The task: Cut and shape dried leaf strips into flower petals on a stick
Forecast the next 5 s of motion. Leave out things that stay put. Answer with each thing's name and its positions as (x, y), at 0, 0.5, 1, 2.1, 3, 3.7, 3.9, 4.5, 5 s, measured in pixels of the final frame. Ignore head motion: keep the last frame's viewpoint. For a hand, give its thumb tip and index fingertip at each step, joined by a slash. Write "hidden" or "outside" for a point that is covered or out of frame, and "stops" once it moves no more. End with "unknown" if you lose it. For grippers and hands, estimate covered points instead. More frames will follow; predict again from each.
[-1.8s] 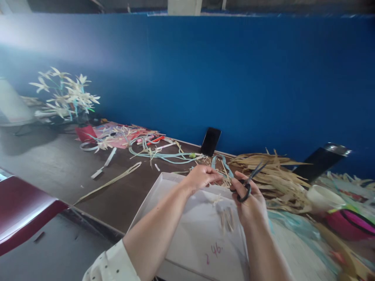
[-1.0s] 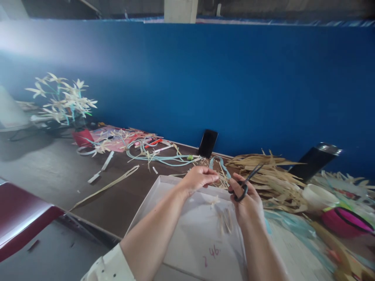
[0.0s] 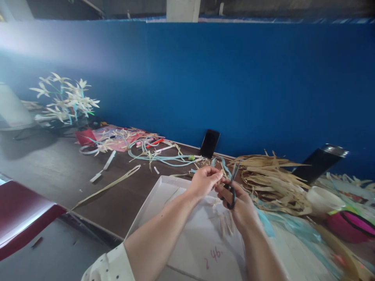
black-handled scissors: (231, 185) (221, 192) (220, 189) (236, 183) (242, 183) (219, 191) stops
small dried leaf strip: (223, 176) (214, 166) (213, 166) (218, 172) (224, 180) (211, 164) stops
left hand: (224, 173)/(221, 176) (215, 167)/(214, 170) (215, 167)/(213, 171) (218, 170)/(217, 171) (224, 176)/(222, 179) (213, 164)/(212, 168) stops
right hand: (220, 187)/(219, 180) (212, 190)/(209, 185) (211, 191)/(210, 186) (223, 185)/(224, 176) (227, 184)/(230, 174) (212, 193)/(207, 187) stops

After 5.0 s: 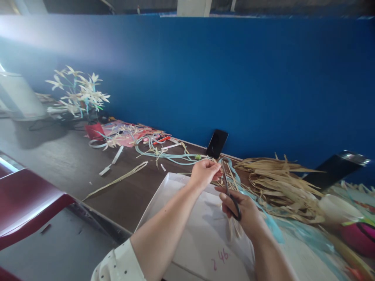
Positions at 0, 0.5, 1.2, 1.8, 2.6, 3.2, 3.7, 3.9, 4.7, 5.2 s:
black-handled scissors: (229, 191) (230, 190) (252, 188) (252, 186) (257, 185) (241, 188) (226, 178) (227, 177) (277, 198) (269, 209)
small dried leaf strip: (220, 162) (221, 163) (234, 180) (234, 178) (233, 191) (234, 176) hidden hidden hidden hidden
left hand: (222, 164)/(221, 169) (223, 164)/(222, 169) (234, 179)/(231, 181) (233, 178)/(231, 179) (230, 190)/(227, 192) (233, 177)/(229, 183) (226, 182)/(224, 187) (231, 177)/(227, 181) (212, 174)/(212, 174) (208, 173)/(209, 173)
right hand: (221, 196)/(216, 188) (223, 192)/(219, 186) (237, 188)/(240, 176) (236, 187)/(238, 178) (245, 184)/(251, 184) (232, 187)/(240, 185) (223, 195)/(226, 185) (228, 189)/(231, 179) (279, 201)/(281, 198) (275, 207)/(269, 201)

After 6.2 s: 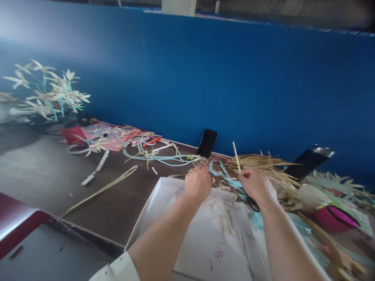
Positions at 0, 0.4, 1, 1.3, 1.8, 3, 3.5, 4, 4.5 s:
thin pale stick: (237, 158) (258, 144) (249, 158) (247, 163) (234, 164) (248, 167) stops
left hand: (208, 173)/(208, 175) (211, 177)/(212, 180) (205, 199)/(207, 196) (207, 198)/(209, 197) (227, 183)/(221, 185) (224, 178)/(225, 175) (224, 180)/(228, 179) (222, 180)/(227, 178) (228, 182)/(230, 175)
right hand: (239, 175)/(239, 176) (253, 166)/(255, 165) (237, 179)/(239, 176) (234, 180)/(234, 179) (228, 183)/(225, 182) (234, 180)/(236, 189) (236, 180)/(238, 189) (236, 181)/(235, 186) (236, 180)/(231, 179)

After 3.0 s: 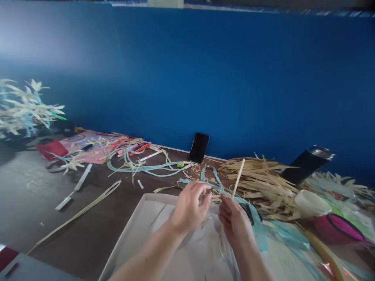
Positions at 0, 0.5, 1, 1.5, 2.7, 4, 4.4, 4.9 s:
thin pale stick: (238, 179) (238, 179) (238, 179) (240, 179) (220, 180) (235, 178) (221, 176) (209, 182)
left hand: (210, 195)/(212, 190) (211, 197)/(215, 195) (209, 197)/(215, 194) (215, 200)/(217, 191) (210, 188)/(209, 194) (216, 202)/(214, 203) (209, 192)/(209, 194) (209, 192)/(209, 193)
right hand: (223, 195)/(226, 204) (225, 195)/(228, 205) (224, 196)/(224, 201) (224, 196)/(220, 193) (214, 203)/(211, 202) (223, 197)/(221, 200) (223, 198)/(216, 189) (217, 201)/(211, 193)

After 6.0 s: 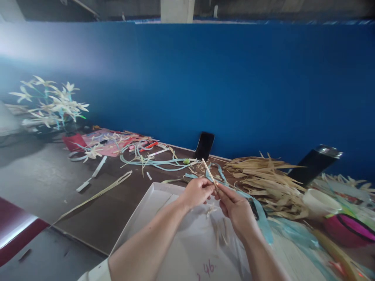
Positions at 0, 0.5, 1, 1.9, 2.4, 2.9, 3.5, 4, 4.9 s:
thin pale stick: (210, 173) (208, 173) (213, 170) (215, 171) (240, 168) (235, 168) (230, 169) (209, 176) (207, 177)
left hand: (215, 187)/(216, 192) (214, 187)/(212, 194) (215, 187)/(213, 195) (215, 188)/(212, 195) (193, 203)/(193, 206) (197, 197)/(198, 197) (203, 206)/(205, 207) (215, 189)/(213, 188) (214, 189)/(214, 191)
right hand: (219, 190)/(215, 183) (222, 193)/(215, 181) (226, 192)/(220, 181) (224, 190)/(221, 182) (242, 186)/(244, 178) (237, 186)/(238, 180) (233, 186)/(232, 180) (221, 193)/(216, 183) (217, 193)/(213, 186)

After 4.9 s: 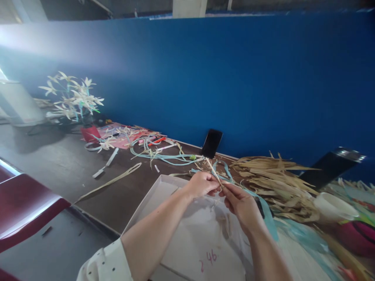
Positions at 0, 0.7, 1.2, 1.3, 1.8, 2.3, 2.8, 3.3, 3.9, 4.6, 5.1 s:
thin pale stick: (214, 173) (222, 168) (215, 170) (214, 171) (240, 165) (220, 168) (241, 167) (239, 167) (234, 167) (238, 168) (243, 169)
left hand: (221, 184)/(220, 186) (220, 185)/(219, 188) (219, 183)/(219, 186) (218, 184)/(218, 188) (219, 181)/(217, 185) (218, 182)/(215, 186) (195, 192)/(197, 193) (213, 212)/(212, 208) (217, 186)/(216, 187) (220, 184)/(220, 186) (223, 182)/(224, 182)
right hand: (223, 188)/(219, 182) (231, 186)/(228, 178) (222, 187)/(218, 180) (222, 187)/(218, 180) (241, 184)/(243, 174) (228, 185)/(228, 179) (242, 183)/(244, 177) (241, 183)/(240, 178) (237, 183)/(235, 178) (234, 184)/(230, 180) (234, 184)/(231, 183)

